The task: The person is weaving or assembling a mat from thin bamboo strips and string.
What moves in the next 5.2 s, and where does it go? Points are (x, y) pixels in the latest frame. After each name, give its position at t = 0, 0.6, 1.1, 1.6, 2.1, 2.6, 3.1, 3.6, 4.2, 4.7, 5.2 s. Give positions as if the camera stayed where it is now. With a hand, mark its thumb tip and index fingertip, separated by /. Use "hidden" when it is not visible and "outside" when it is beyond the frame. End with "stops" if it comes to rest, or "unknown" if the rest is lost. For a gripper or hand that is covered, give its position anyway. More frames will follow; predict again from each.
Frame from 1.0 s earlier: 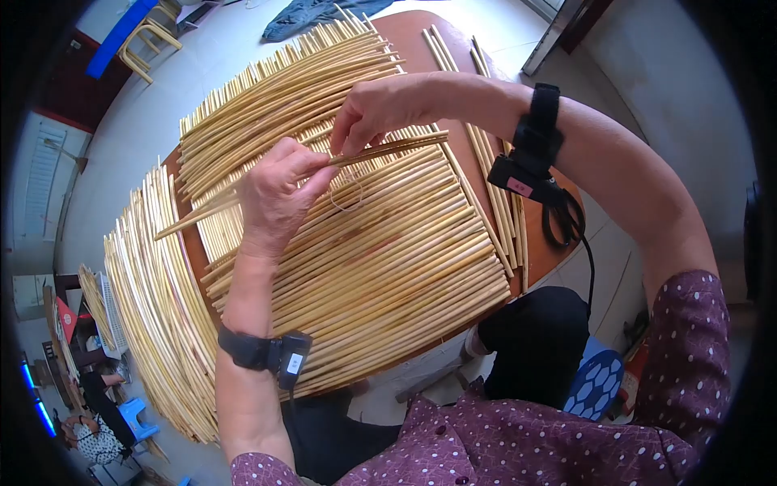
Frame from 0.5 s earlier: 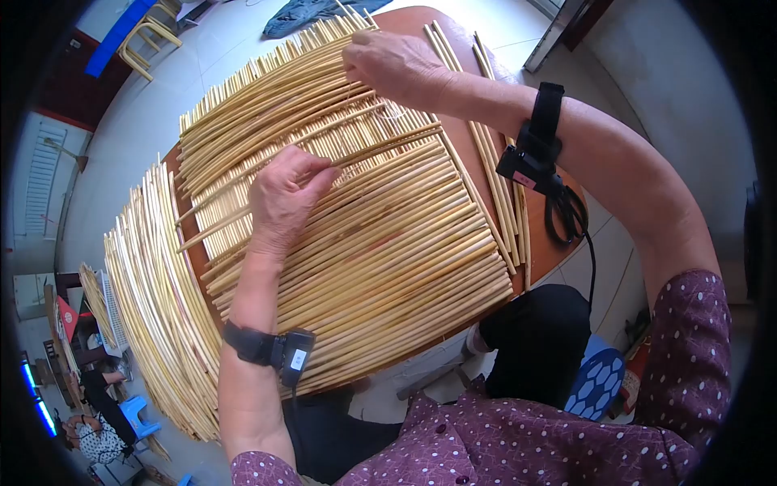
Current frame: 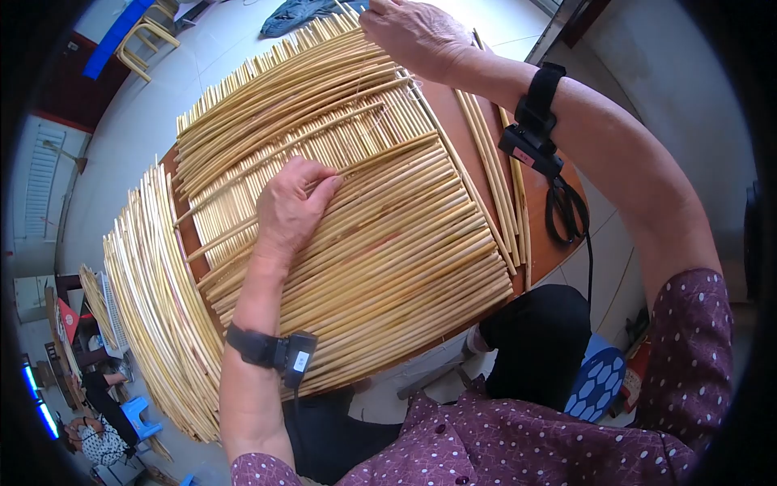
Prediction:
pair of thin bamboo strips: (321, 181) (319, 185) (320, 185) (319, 185) (319, 188) (319, 185) (313, 187) (306, 191) stops
pair of thin bamboo strips: (279, 151) (279, 151) (279, 151) (279, 151) (279, 151) (279, 151) (279, 151) (279, 151) (284, 143) (284, 236) (286, 303)
white string with needle: (359, 85) (403, 85) (379, 105) (383, 90) (382, 102) (375, 100) (410, 312) (369, 273) (379, 239) (385, 293) (378, 291)
left hand: (340, 181)/(332, 182) (335, 181)/(336, 174) (332, 189)/(345, 172) (336, 189)/(344, 173) (337, 188)/(351, 170) (348, 187)/(356, 173) (328, 186)/(335, 179) (285, 166)/(291, 153) (278, 147)/(280, 137) (281, 249)/(303, 252) (279, 310)/(300, 321)
right hand: (378, 29)/(377, 24) (359, 46)/(361, 46) (325, 35)/(325, 50) (404, 80)/(394, 89) (413, 74)/(404, 81) (366, 42)/(360, 55) (434, 467)/(435, 450) (361, 405)/(358, 394) (358, 349)/(344, 333) (372, 205)/(355, 200) (345, 237)/(333, 243)

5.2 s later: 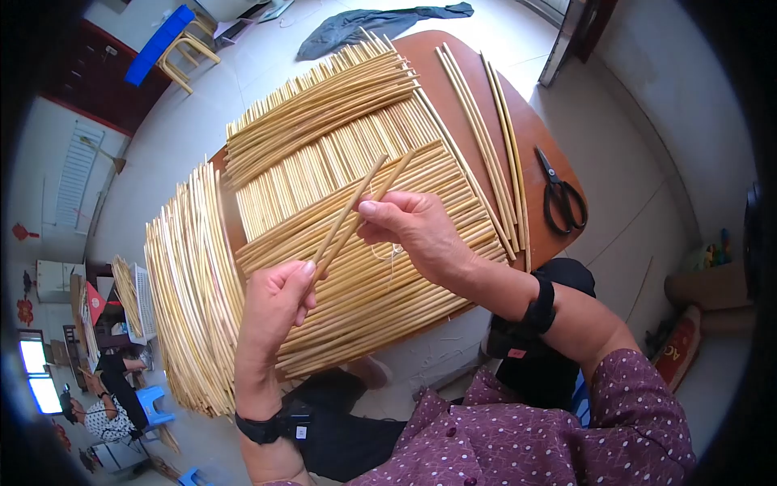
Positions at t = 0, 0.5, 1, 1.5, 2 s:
pair of thin bamboo strips: (314, 267) (278, 249) (275, 271) (288, 269) (337, 261)
left hand: (308, 262)/(324, 279) (264, 244)/(261, 237) (319, 240)/(317, 242) (326, 235)/(328, 241) (331, 254)/(347, 270)
right hand: (364, 206)/(355, 213) (369, 200)/(359, 204) (396, 186)/(382, 189) (401, 185)/(388, 192) (379, 206)/(364, 210)

